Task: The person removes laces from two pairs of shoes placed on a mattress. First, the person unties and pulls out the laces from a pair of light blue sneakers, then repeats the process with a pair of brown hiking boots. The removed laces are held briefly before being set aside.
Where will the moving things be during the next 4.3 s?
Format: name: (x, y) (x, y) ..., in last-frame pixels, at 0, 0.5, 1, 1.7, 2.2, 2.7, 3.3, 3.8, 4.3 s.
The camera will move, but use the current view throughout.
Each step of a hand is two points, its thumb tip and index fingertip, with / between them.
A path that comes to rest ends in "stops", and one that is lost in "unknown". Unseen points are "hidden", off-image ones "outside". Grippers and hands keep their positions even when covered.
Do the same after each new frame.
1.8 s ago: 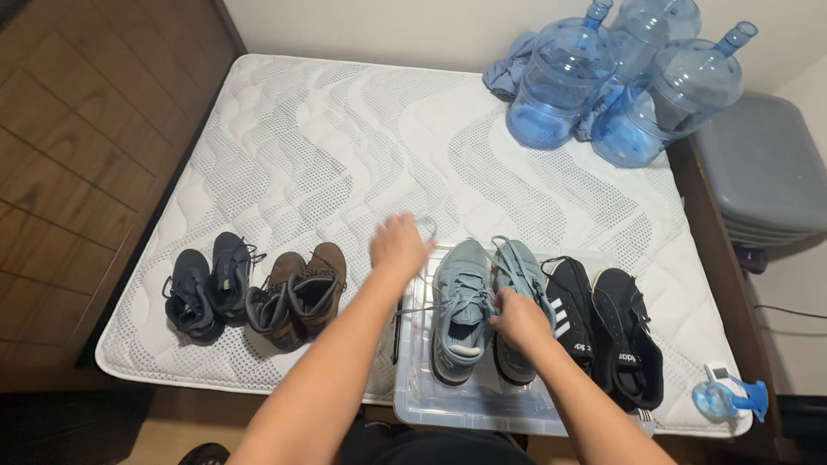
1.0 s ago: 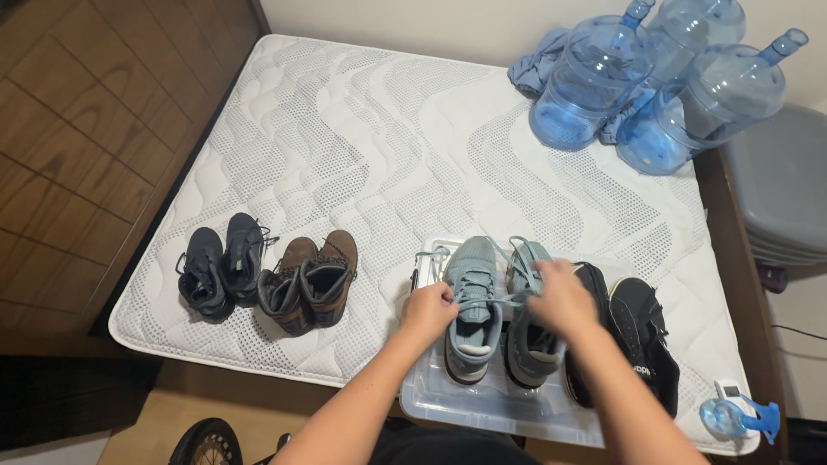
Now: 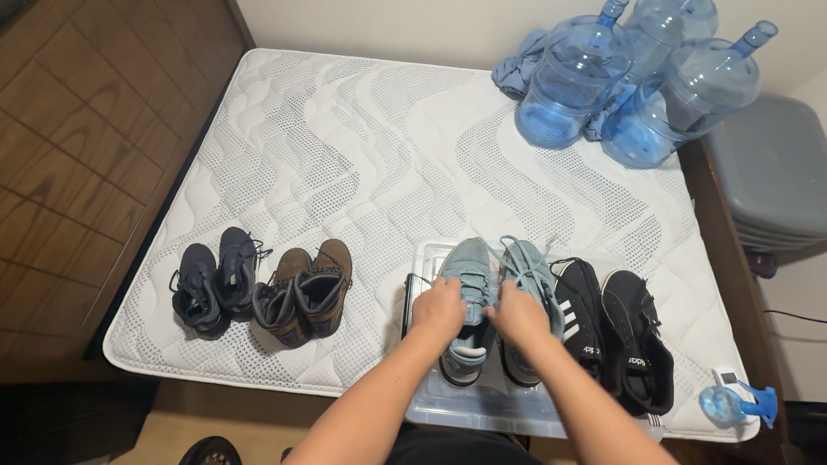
left hand: (454, 300)/(450, 290) (484, 308)/(482, 296) (459, 273)/(457, 255) (446, 270)/(440, 249) (434, 238)/(434, 238) (473, 267)/(472, 265) (488, 291)/(473, 275) (451, 303)/(445, 306) (450, 301)/(447, 301)
right hand: (489, 308)/(509, 293) (500, 310)/(511, 308) (500, 307)/(511, 307) (501, 307)/(510, 306) (505, 307)/(513, 309) (501, 307)/(509, 308) (504, 305)/(514, 307) (463, 309)/(468, 299) (540, 290)/(543, 287)

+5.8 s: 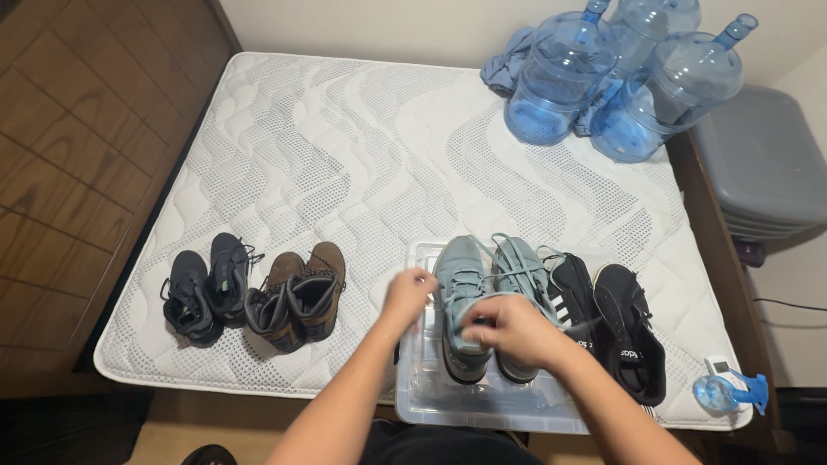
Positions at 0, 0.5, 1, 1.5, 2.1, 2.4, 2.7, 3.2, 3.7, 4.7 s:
light blue shoelace: (463, 283) (473, 284) (468, 286) (481, 284) (479, 284) (493, 280) (493, 275) (525, 272) (473, 291) (462, 287)
left hand: (436, 281)/(435, 283) (455, 302)/(468, 291) (456, 299)/(451, 299) (484, 293)/(481, 283) (478, 297)/(487, 271) (481, 306)/(478, 299) (511, 251)/(508, 256) (458, 310)/(463, 294) (440, 311)/(446, 307) (465, 309)/(446, 289)
right hand: (480, 318)/(481, 307) (497, 305)/(505, 294) (490, 309)/(497, 303) (486, 310)/(494, 303) (487, 292)/(488, 294) (517, 269)/(512, 265) (486, 291)/(487, 290) (606, 217)/(596, 223) (493, 309)/(500, 306) (476, 287)/(466, 277)

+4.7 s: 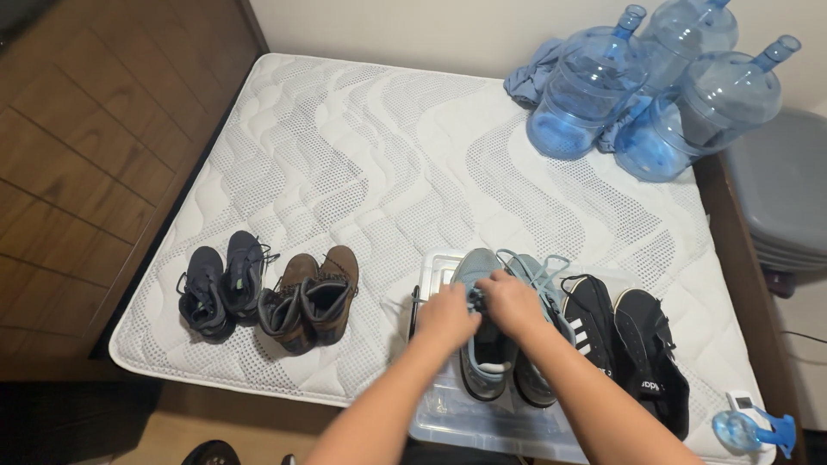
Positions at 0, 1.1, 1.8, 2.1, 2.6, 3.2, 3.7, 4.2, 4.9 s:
light blue shoelace: (474, 294) (473, 295) (466, 298) (547, 265) (466, 290) (466, 289) (467, 290) stops
left hand: (477, 317)/(458, 295) (462, 322)/(458, 300) (459, 324)/(456, 300) (454, 326)/(450, 301) (463, 307)/(457, 279) (453, 272)/(454, 267) (452, 269)/(447, 263) (487, 287)/(486, 288) (486, 277)/(484, 279)
right hand: (489, 295)/(479, 284) (495, 285)/(488, 281) (485, 295)/(478, 291) (604, 177)/(617, 187) (488, 292)/(496, 283) (492, 319)/(504, 310) (495, 322)/(505, 314) stops

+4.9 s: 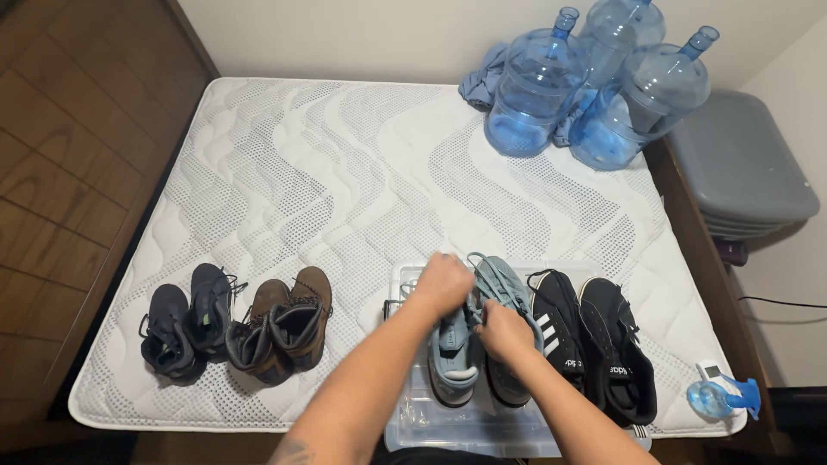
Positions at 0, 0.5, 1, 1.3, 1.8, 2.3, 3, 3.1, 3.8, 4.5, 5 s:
light blue shoelace: (448, 297) (420, 246) (377, 277) (441, 297) (535, 254) (434, 300) (477, 280) (487, 262) (437, 314) (442, 295) (436, 299)
left hand: (460, 283)/(458, 285) (403, 186)/(404, 201) (374, 240)/(350, 226) (447, 336)/(433, 324) (447, 331)/(431, 318) (441, 331)/(439, 321) (443, 344)/(441, 337) (443, 345)/(439, 339) (438, 344)/(434, 340) (440, 346)/(428, 341) (444, 300)/(446, 299)
right hand: (476, 329)/(486, 320) (483, 337)/(490, 326) (470, 323)/(473, 299) (452, 305)/(457, 305) (603, 189)/(602, 208) (451, 300)/(444, 296) (508, 225)/(515, 227) (517, 204)/(520, 207) (450, 302)/(451, 301) (429, 253)/(431, 251) (471, 332)/(485, 335)

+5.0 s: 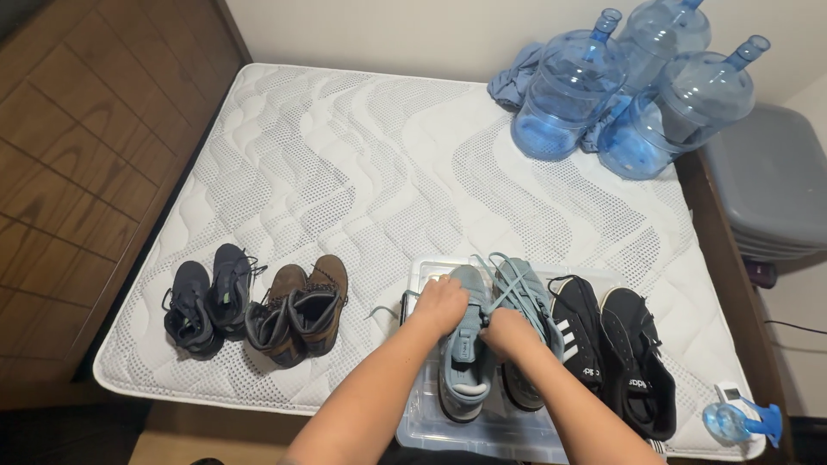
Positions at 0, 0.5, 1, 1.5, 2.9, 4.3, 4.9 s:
light blue shoelace: (450, 300) (441, 291) (381, 189) (455, 269) (521, 181) (522, 129) (484, 112)
left hand: (457, 301)/(459, 300) (414, 264)/(412, 268) (351, 100)/(340, 84) (435, 270)/(432, 273) (554, 42)/(545, 66) (586, 29)/(594, 20) outside
right hand: (483, 335)/(496, 339) (493, 333)/(495, 333) (469, 306)/(485, 285) (476, 253)/(471, 264) (618, 41)/(610, 92) (570, 62)/(573, 57) (597, 53)/(611, 81)

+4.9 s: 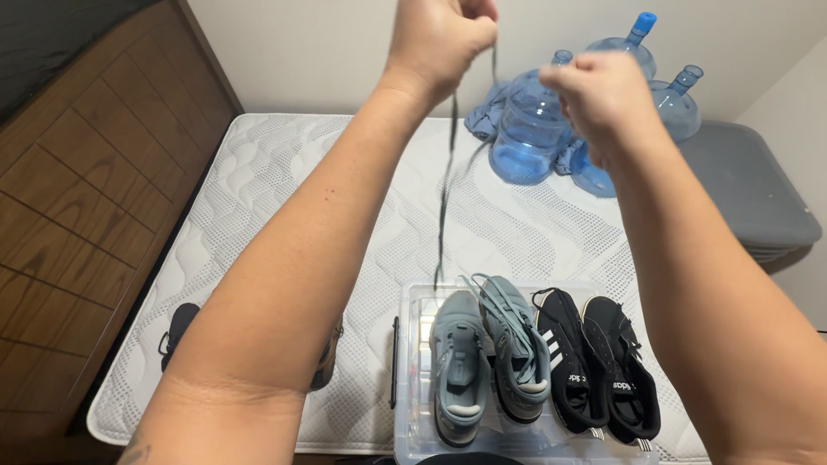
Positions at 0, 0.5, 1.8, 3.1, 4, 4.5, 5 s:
light blue sneaker: (460, 366) (460, 366) (460, 366) (410, 298) (291, 194) (289, 178) (289, 178)
light blue sneaker: (516, 349) (516, 349) (516, 349) (467, 298) (342, 211) (342, 196) (342, 196)
light blue shoelace: (454, 136) (479, 157) (468, 224) (396, 283) (278, 177) (281, 167) (281, 167)
left hand: (495, 29)/(493, 28) (532, 48)/(526, 40) (479, 184)/(479, 184) (433, 367)/(435, 367) (324, 250)/(327, 249) (310, 242)/(307, 235) (294, 263)/(268, 250)
right hand: (547, 78)/(564, 101) (493, 67)/(502, 70) (470, 205)/(477, 189) (459, 371)/(471, 360) (348, 249)/(350, 254) (323, 233)/(333, 231) (313, 268)/(317, 273)

